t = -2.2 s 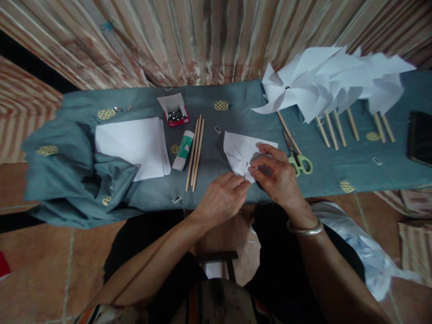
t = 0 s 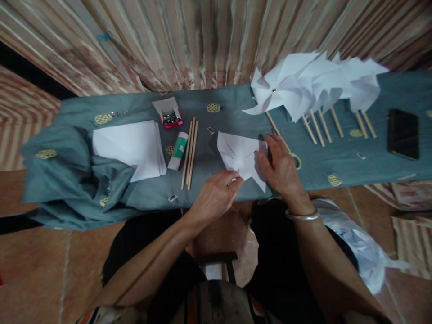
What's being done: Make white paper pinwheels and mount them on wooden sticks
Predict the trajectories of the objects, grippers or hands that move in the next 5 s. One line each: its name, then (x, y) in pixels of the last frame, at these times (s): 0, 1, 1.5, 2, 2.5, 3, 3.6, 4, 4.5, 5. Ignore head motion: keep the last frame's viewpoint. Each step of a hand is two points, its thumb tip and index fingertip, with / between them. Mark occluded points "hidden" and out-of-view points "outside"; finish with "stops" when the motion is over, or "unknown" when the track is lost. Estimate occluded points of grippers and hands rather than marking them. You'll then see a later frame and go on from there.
white paper pinwheel: (241, 163) (233, 158) (236, 162) (235, 161) (235, 158) stops
left hand: (236, 188)/(243, 183) (224, 180)/(230, 171) (237, 185)/(236, 181) (236, 182)/(235, 183) (234, 183)/(240, 177) (232, 180)/(236, 179) stops
right hand: (260, 154)/(262, 135) (258, 158)/(258, 151) (256, 172)/(259, 167) (249, 175)/(247, 171) (240, 168)/(241, 168) (239, 166)/(240, 166) (238, 165)/(239, 166) (237, 166)/(237, 164) (243, 172)/(229, 162) (241, 175)/(229, 161)

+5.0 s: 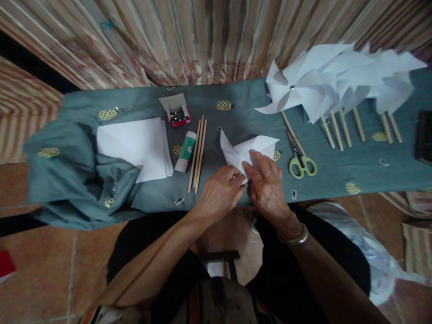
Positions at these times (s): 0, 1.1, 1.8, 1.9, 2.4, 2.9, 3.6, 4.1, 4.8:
white paper pinwheel: (243, 160) (248, 163) (251, 163) (248, 166) stops
left hand: (243, 187)/(244, 183) (239, 186)/(246, 178) (230, 171)/(241, 166) (227, 168)/(239, 164) (249, 197)/(248, 189) (245, 192)/(245, 192) (245, 196)/(245, 196) (248, 197)/(251, 194) (248, 195)/(250, 193)
right hand: (251, 179)/(240, 163) (275, 149)/(277, 136) (283, 167)/(281, 159) (277, 177)/(276, 167) (279, 177)/(280, 168) (285, 181)/(274, 174) (264, 181)/(258, 180) (255, 177)/(248, 168) (252, 176)/(249, 171)

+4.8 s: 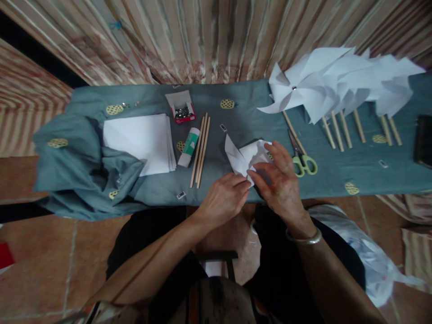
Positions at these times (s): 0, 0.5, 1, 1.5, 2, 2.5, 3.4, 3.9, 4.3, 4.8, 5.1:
left hand: (248, 191)/(251, 189) (247, 191)/(250, 189) (247, 191)/(248, 191) (247, 190)/(248, 190) (246, 189)/(248, 191) (247, 189)/(248, 191) (229, 175)/(232, 176) (218, 174)/(223, 171) (227, 168)/(224, 155) (236, 163)/(242, 163) (237, 165)/(243, 165)
right hand: (253, 172)/(250, 167) (256, 174)/(253, 169) (254, 176)/(249, 170) (254, 176)/(248, 169) (253, 176)/(246, 165) (252, 177)/(243, 166) (254, 183)/(242, 170) (252, 182)/(243, 168) (253, 176)/(243, 167) (253, 179)/(240, 170) (255, 184)/(244, 168)

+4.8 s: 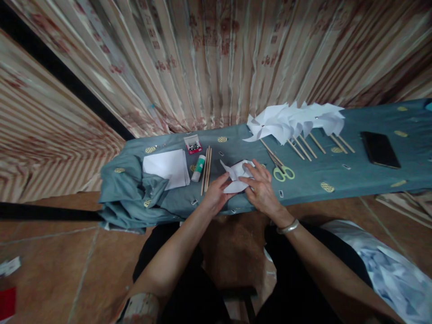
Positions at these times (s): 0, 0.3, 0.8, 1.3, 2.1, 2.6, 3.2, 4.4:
white paper pinwheel: (237, 176) (238, 175) (234, 174) (235, 175) (238, 175) (240, 180) (240, 179) (136, 158)
left hand: (231, 172)/(236, 173) (231, 171)/(236, 172) (239, 178)/(233, 173) (241, 178)/(236, 174) (239, 178)/(233, 172) (242, 182)/(235, 177) (242, 182)/(235, 176) (137, 158)/(131, 155)
right hand: (248, 185)/(237, 180) (248, 187)/(238, 177) (234, 198)/(234, 176) (238, 197)/(236, 178) (262, 171)/(267, 156) (241, 183)/(247, 170) (240, 182)/(246, 172) (208, 160)/(204, 161)

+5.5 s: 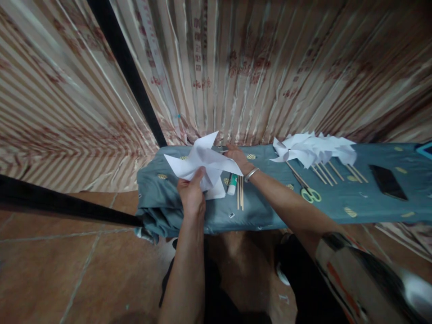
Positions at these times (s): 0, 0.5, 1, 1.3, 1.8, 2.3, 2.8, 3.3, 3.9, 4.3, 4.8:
white paper pinwheel: (204, 166) (210, 165) (205, 163) (214, 163) (245, 167) (256, 168) (257, 171) (271, 176) (281, 180) stops
silver thumbtack: hidden hidden hidden hidden hidden hidden hidden (302, 185) (285, 185) stops
left hand: (207, 166)/(199, 163) (213, 166)/(205, 163) (208, 165)/(200, 162) (218, 165)/(210, 162) (249, 169)/(240, 167) (260, 170)/(252, 169) (261, 173)/(253, 172) (270, 179)/(267, 178) (281, 183)/(279, 182) stops

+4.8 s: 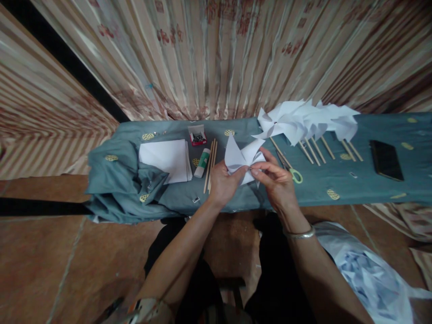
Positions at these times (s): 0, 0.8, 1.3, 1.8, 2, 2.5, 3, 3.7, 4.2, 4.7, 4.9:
white paper pinwheel: (246, 161) (246, 161) (246, 162) (244, 164) (246, 165) (247, 168) (247, 169) stops
left hand: (249, 168)/(244, 166) (248, 167)/(247, 163) (246, 169)/(244, 163) (246, 170)/(243, 166) (248, 170)/(244, 168) (250, 172)/(244, 168) (249, 171)/(244, 168) (248, 172)/(241, 169) (248, 173)/(242, 168) (247, 173)/(240, 175) (247, 174)/(240, 175)
right hand: (251, 171)/(251, 170) (251, 170)/(251, 170) (250, 170)/(250, 169) (248, 171)/(258, 155) (250, 171)/(258, 154) (251, 175)/(251, 169) stops

